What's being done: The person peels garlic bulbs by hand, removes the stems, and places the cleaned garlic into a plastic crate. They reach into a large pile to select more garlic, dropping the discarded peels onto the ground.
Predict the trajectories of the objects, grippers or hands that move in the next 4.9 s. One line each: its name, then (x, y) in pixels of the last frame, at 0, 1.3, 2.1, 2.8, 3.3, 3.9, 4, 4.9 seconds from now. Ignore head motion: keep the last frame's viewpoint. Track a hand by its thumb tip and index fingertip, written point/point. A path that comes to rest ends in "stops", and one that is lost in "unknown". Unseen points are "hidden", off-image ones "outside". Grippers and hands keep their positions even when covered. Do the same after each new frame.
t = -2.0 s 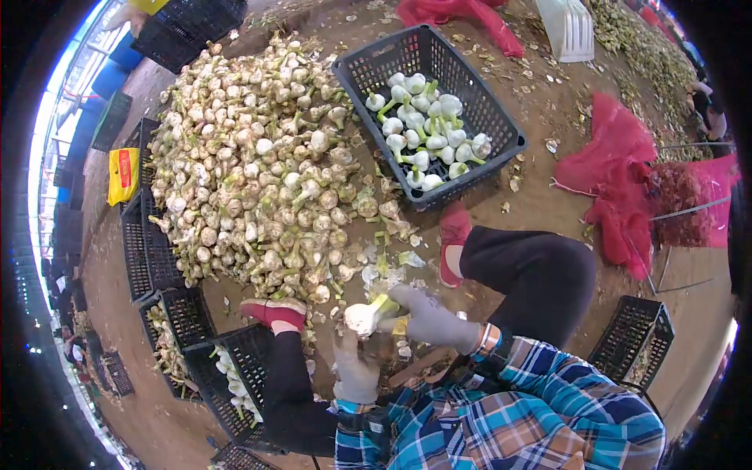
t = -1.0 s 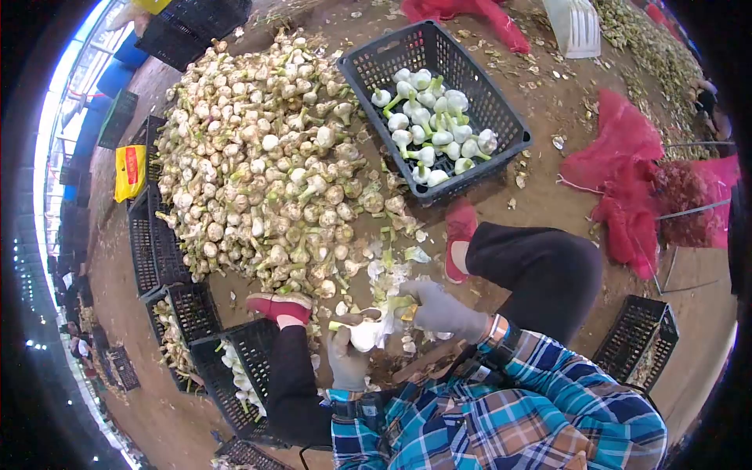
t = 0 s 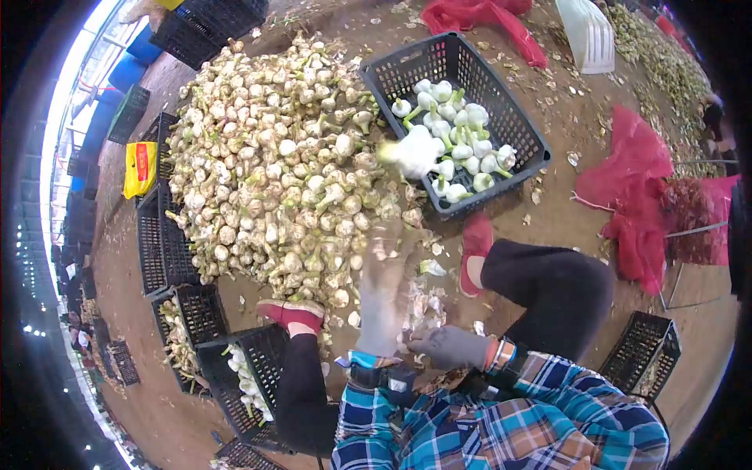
small yellow-handled knife: hidden (437, 303) (428, 328) (425, 334) (436, 332) hidden hidden hidden
garlic bulb with stem: (414, 154) (470, 96) stops
garlic bulb with stem: hidden (399, 316) (390, 328) (390, 334) (363, 347) (342, 305) (356, 307) (378, 266)
left hand: (390, 256)/(390, 230) (414, 332)/(387, 303) (406, 342)/(378, 315) (371, 327)/(380, 315) (351, 337)/(361, 322) (326, 306)/(338, 292) (339, 308)/(351, 294) (360, 283)/(378, 264)
right hand: (430, 359)/(413, 348) (419, 303)/(418, 292) (417, 327)/(416, 319) (415, 337)/(415, 329) (420, 337)/(421, 331) (436, 353)/(425, 343) (433, 348)/(423, 336) (431, 351)/(420, 337)

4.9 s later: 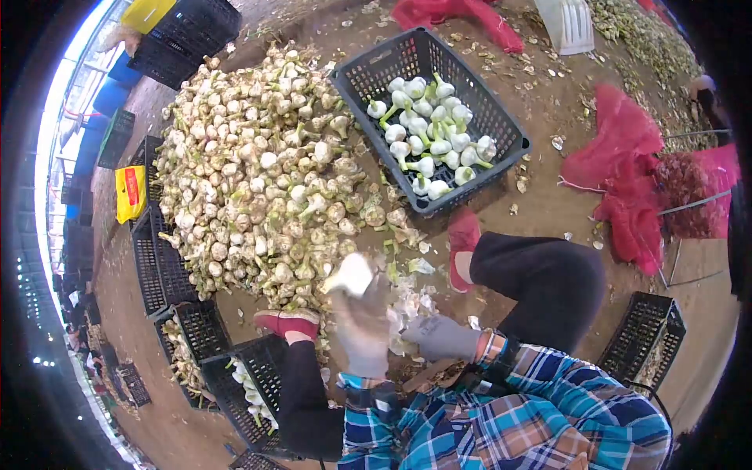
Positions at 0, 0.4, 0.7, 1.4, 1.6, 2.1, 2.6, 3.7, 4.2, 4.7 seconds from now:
small yellow-handled knife: hidden hidden (403, 335) (406, 321) (402, 311) (418, 310) (414, 318) (413, 335) (420, 331) (419, 383)
garlic bulb with stem: hidden hidden hidden (356, 273) (371, 298) (392, 326) (384, 328) (375, 329) (367, 348) (309, 344)
left hand: (338, 291)/(355, 271) (318, 257)/(321, 253) (356, 244)/(347, 239) (361, 276)/(359, 266) (377, 311)/(355, 287) (406, 340)/(374, 326) (402, 342)/(370, 328) (360, 322)/(374, 317) (343, 332)/(363, 327) (298, 343)/(308, 323)
right hand: (422, 351)/(410, 337) (415, 336)/(407, 327) (402, 334)/(401, 323) (397, 325)/(398, 308) (390, 314)/(391, 301) (404, 303)/(405, 315) (397, 325)/(396, 319) (400, 345)/(393, 332) (402, 353)/(396, 339) (421, 393)/(402, 382)

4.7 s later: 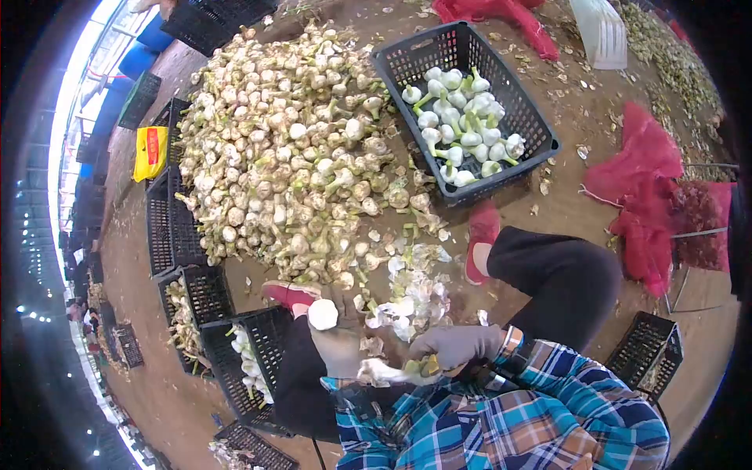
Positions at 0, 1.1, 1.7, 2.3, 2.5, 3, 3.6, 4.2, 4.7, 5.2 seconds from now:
small yellow-handled knife: (429, 365) (415, 335) (426, 293) (436, 296) (433, 295) (429, 304) (425, 317) (442, 304) (430, 311) (421, 316)
garlic bulb with stem: hidden hidden (390, 303) (401, 312) (408, 311) (401, 311) (388, 316) (363, 323) (371, 197) hidden
left hand: (310, 311)/(324, 292) (346, 293)/(337, 284) (402, 319)/(372, 291) (414, 327)/(384, 307) (421, 326)/(393, 304) (416, 325)/(385, 300) (376, 313)/(386, 299) (371, 320)/(359, 301) (324, 256)/(347, 220) (375, 274)/(375, 258)
right hand: (429, 376)/(411, 363) (412, 335)/(412, 323) (412, 293)/(405, 292) (418, 290)/(422, 304) (419, 290)/(417, 296) (416, 301)/(422, 306) (414, 315)/(417, 307) (421, 315)/(424, 309) (439, 343)/(432, 335) (434, 327)/(422, 315)

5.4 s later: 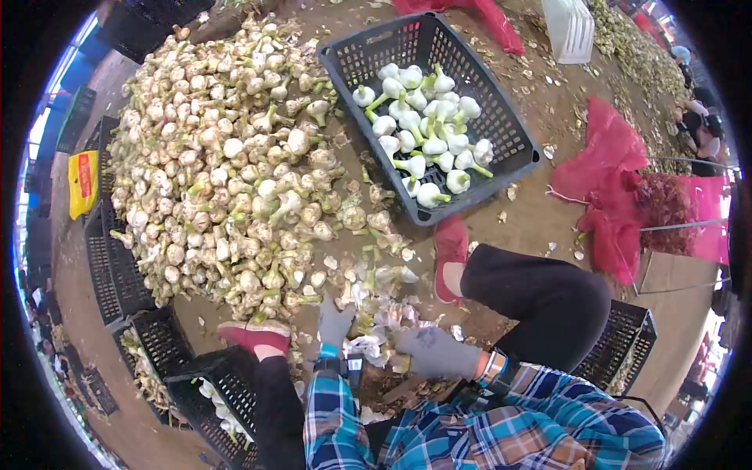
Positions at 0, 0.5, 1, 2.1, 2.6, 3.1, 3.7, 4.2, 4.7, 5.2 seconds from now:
small yellow-handled knife: (399, 361) (422, 340) (430, 347) (416, 366) (430, 366) (439, 355) (418, 368) (405, 375) (404, 351) (425, 352)
garlic bulb with stem: (344, 300) (392, 360) (402, 367) (383, 366) (383, 371) (350, 386) hidden hidden hidden hidden
garlic bulb with stem: hidden hidden hidden hidden hidden hidden hidden hidden (351, 340) (396, 377)
left hand: (345, 307)/(335, 290) (402, 372)/(378, 356) (413, 376)/(388, 360) (389, 375)/(378, 356) (384, 364)/(386, 351) (356, 377)/(357, 364) (230, 426)/(227, 400) (326, 278)/(314, 272) (356, 347)/(343, 325) (410, 382)/(386, 360)
right hand: (412, 363)/(393, 348) (405, 345)/(408, 347) (411, 342)/(415, 353) (403, 358)/(402, 341) (408, 380)/(428, 373) (413, 378)/(422, 368) (431, 387)/(417, 383) (408, 372)/(400, 362) (391, 349)/(386, 337) (406, 356)/(404, 361)

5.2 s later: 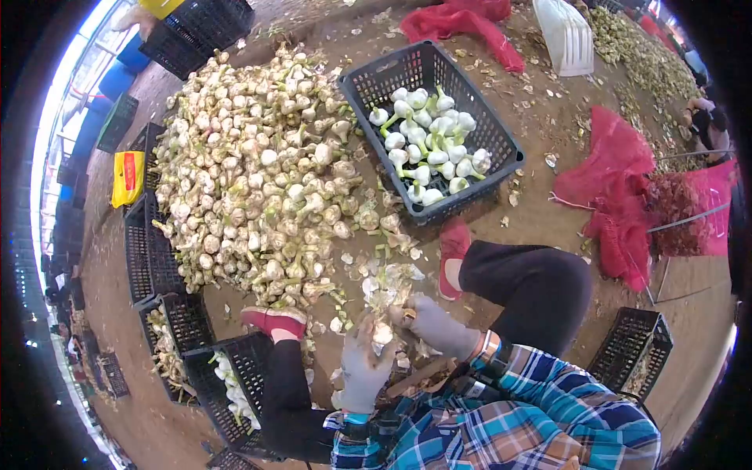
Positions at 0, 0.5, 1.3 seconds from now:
small yellow-handled knife: (407, 313) (399, 326) (403, 327)
left hand: (394, 344)/(373, 318) (359, 336)/(357, 319) (365, 327)/(360, 321)
right hand: (388, 311)/(389, 321) (384, 330)/(384, 325) (386, 339)/(385, 332)

